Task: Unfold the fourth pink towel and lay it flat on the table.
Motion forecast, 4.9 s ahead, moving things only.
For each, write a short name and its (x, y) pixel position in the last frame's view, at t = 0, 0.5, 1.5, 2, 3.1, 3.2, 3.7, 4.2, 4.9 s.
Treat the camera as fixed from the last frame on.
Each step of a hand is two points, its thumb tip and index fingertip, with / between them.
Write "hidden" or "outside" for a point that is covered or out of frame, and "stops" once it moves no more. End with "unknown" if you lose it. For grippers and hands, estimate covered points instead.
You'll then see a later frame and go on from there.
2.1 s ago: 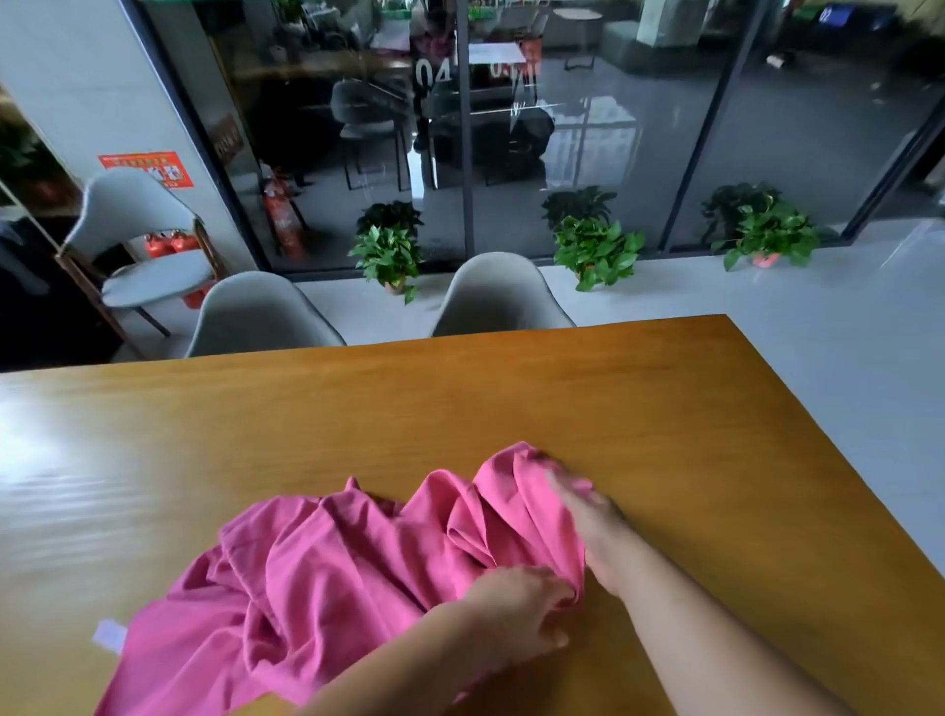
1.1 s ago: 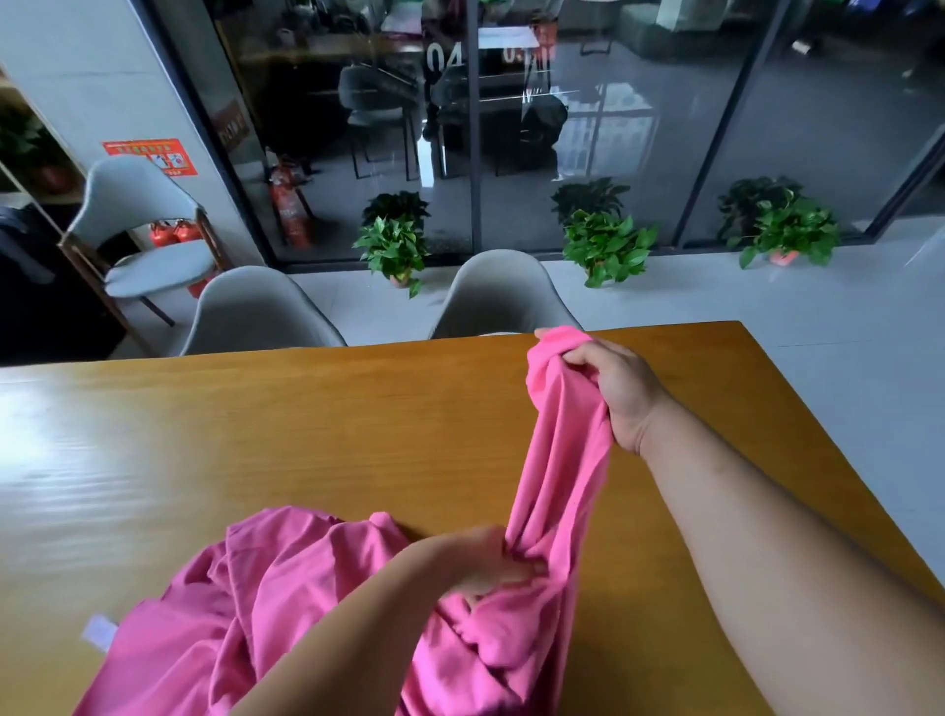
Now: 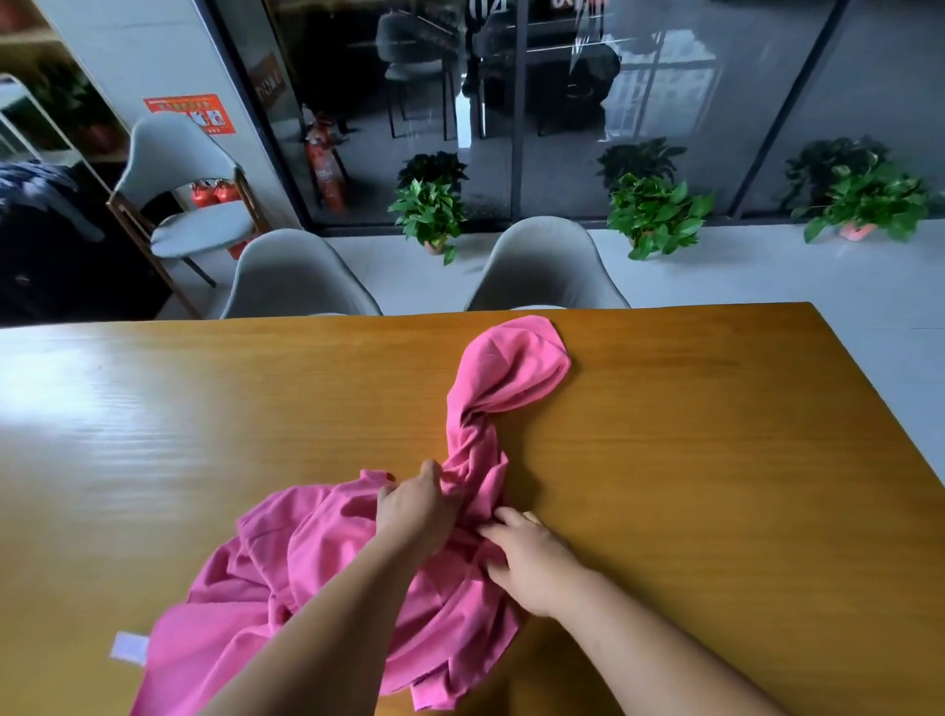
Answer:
large pink towel: (376, 539) (410, 568) (463, 565) (470, 550) (578, 563) (570, 563) (516, 495) (517, 475) (469, 481)
left hand: (456, 485)/(438, 479) (464, 390)/(461, 399) (591, 711)/(589, 599) (422, 499)/(428, 498) (440, 617)/(442, 573) (399, 669)/(408, 584) (305, 507)/(301, 485) (330, 559)/(306, 497) (291, 517)/(271, 495)
right hand: (483, 558)/(473, 525) (497, 536)/(502, 537) (618, 483)/(701, 492) (711, 465)/(734, 436) (522, 643)/(470, 576) (491, 663)/(449, 589) (436, 517)/(428, 489) (444, 612)/(417, 554) (317, 593)/(318, 524)

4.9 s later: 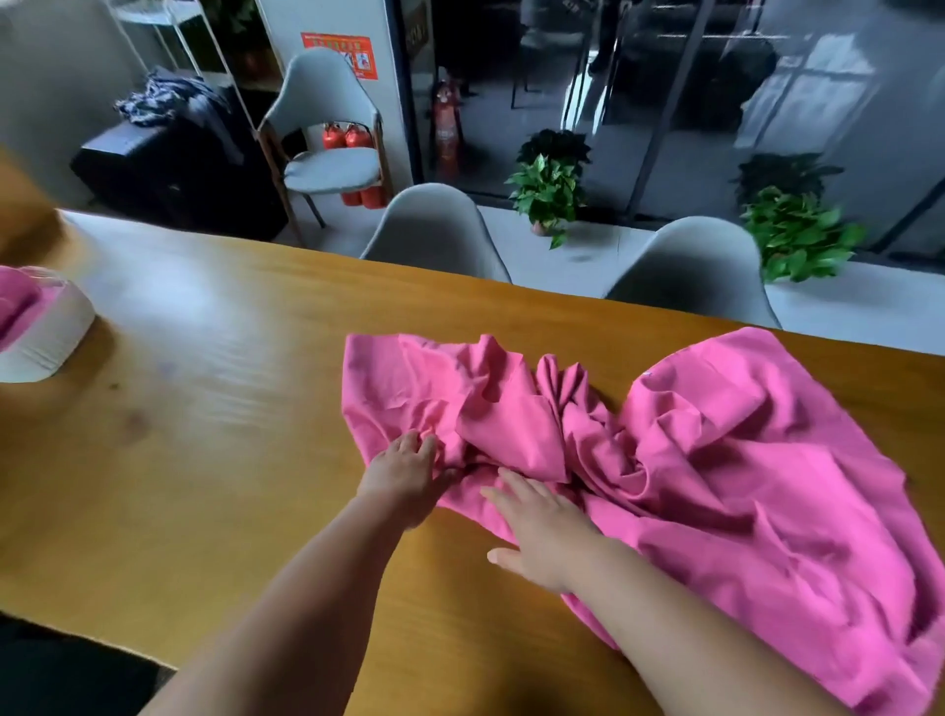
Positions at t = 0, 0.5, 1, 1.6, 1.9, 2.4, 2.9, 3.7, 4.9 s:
large pink towel: (657, 480) (605, 471) (584, 473) (431, 440) (338, 415) (339, 389) (349, 379) (341, 348) (347, 313)
left hand: (460, 470)/(432, 443) (415, 492)/(394, 460) (360, 493)/(369, 458) (262, 415)/(269, 383) (174, 387)/(180, 381) (238, 350)/(262, 336) (259, 325)/(263, 314) (267, 280)/(271, 275) (252, 267)/(252, 244)
right hand: (491, 551)/(489, 484) (453, 471)/(453, 431) (414, 479)/(418, 442) (311, 412)/(317, 393) (220, 390)/(228, 366) (299, 334)/(299, 295) (292, 319)/(295, 314) (254, 315)/(253, 306) (258, 299)/(286, 277)

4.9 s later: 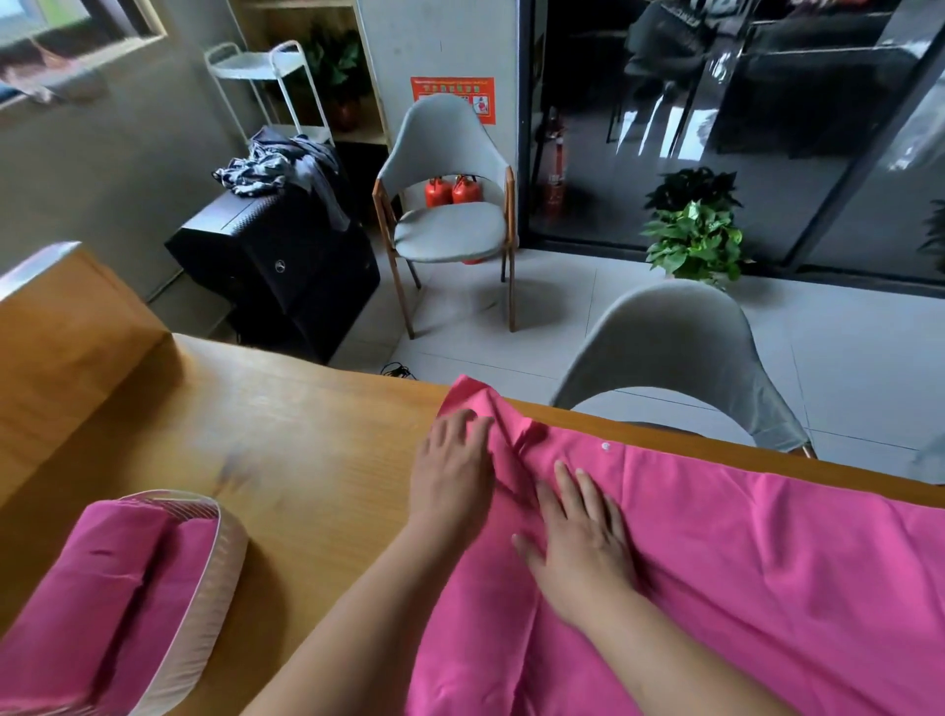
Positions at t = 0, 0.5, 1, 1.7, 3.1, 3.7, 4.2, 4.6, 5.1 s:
large pink towel: (709, 583) (741, 596) (741, 596) outside outside outside outside outside outside
left hand: (488, 457)/(482, 416) (499, 517)/(474, 467) outside outside outside outside outside outside outside
right hand: (517, 529)/(539, 471) (544, 579)/(572, 521) outside outside outside outside outside outside outside

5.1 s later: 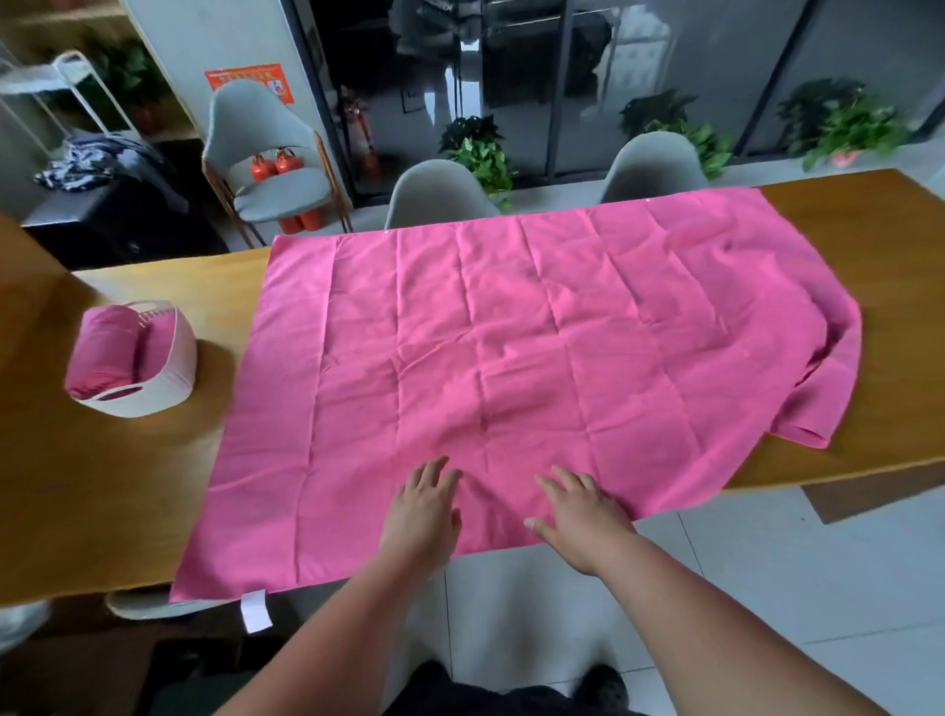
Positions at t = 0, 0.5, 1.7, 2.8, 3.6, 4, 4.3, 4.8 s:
large pink towel: (509, 362) (509, 362) (557, 361) (576, 362) (556, 383) stops
left hand: (453, 512)/(460, 472) (646, 494)/(651, 455) (859, 381)/(838, 384) outside (851, 288)/(833, 268) (809, 256)/(786, 231) (816, 242)/(782, 229) (808, 260)/(788, 240)
right hand: (526, 516)/(539, 470) (716, 482)/(725, 449) (874, 374)/(864, 373) outside/(941, 351) (839, 271)/(820, 256) (780, 230)/(771, 216) (746, 204)/(745, 190) (753, 207)/(759, 195)

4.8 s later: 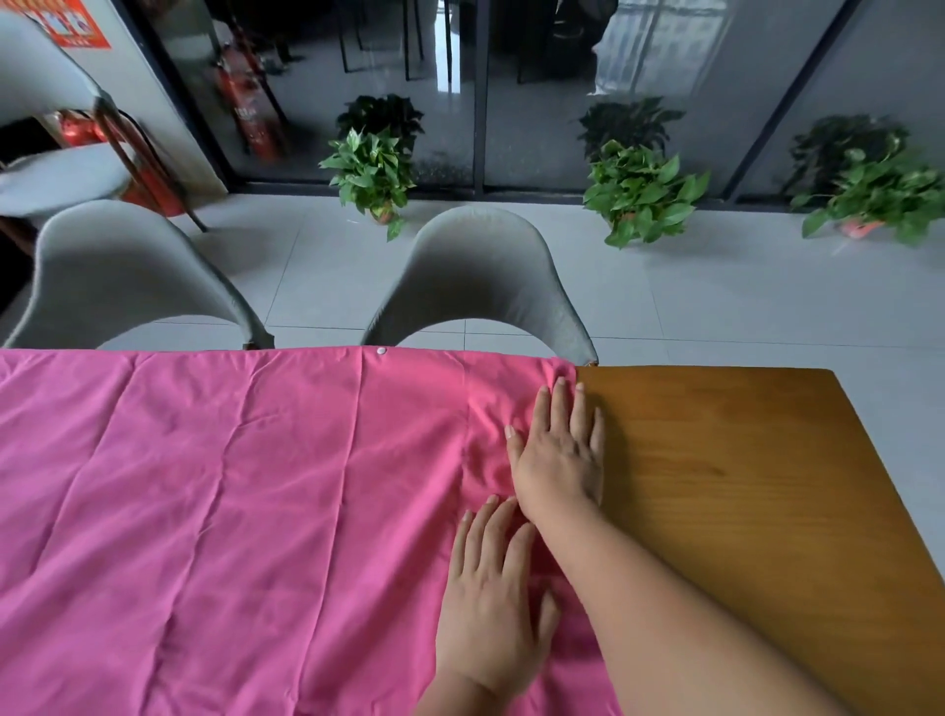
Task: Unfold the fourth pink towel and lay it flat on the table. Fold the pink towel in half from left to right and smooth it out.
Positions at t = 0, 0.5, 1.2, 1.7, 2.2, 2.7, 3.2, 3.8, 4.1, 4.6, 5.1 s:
large pink towel: (266, 546) (261, 536) (204, 579) stops
left hand: (544, 599)/(535, 529) (554, 596)/(529, 523) (507, 652)/(479, 568) (429, 546)/(396, 484) outside outside outside outside outside outside outside
right hand: (516, 423)/(552, 389) (538, 398)/(552, 373) (511, 467)/(536, 417) (498, 531)/(527, 476) outside outside outside outside outside outside outside

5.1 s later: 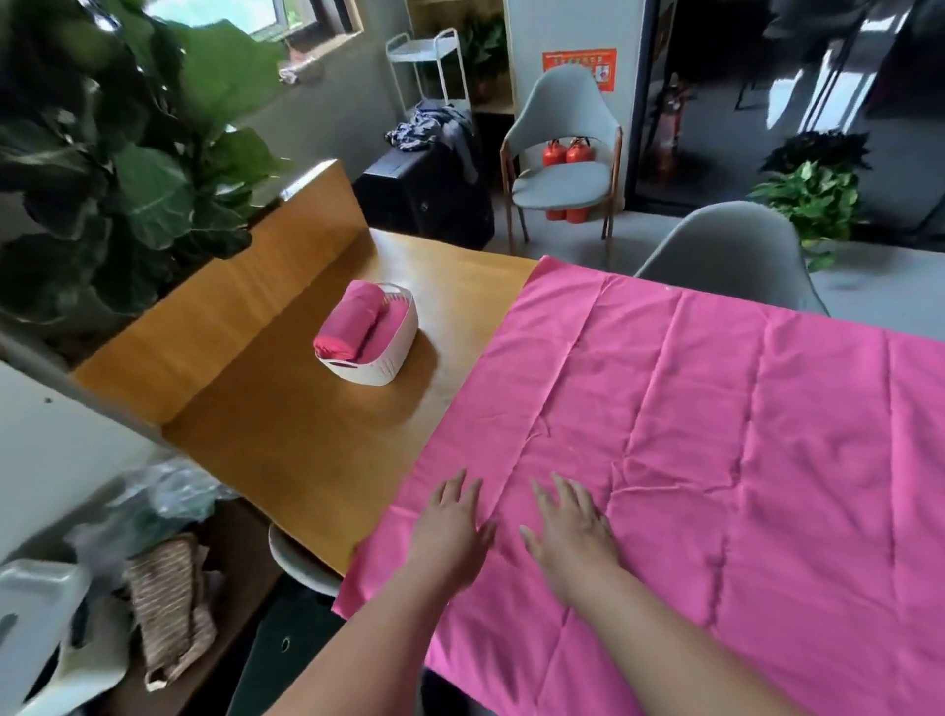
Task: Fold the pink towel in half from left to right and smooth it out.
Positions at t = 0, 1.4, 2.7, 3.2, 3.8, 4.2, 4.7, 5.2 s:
large pink towel: (694, 480) (694, 480) (655, 498) (658, 514) (708, 527) (822, 580) outside outside
left hand: (494, 513)/(476, 473) (470, 394)/(492, 363) (463, 380)/(473, 357) (482, 377)/(491, 362) (508, 344)/(513, 325) (547, 319)/(559, 294) (726, 323)/(729, 305) outside
right hand: (521, 518)/(537, 471) (441, 459)/(445, 456) (405, 473)/(420, 448) (422, 457)/(426, 421) (450, 429)/(456, 409) (511, 436)/(515, 396) (769, 501)/(736, 460) outside

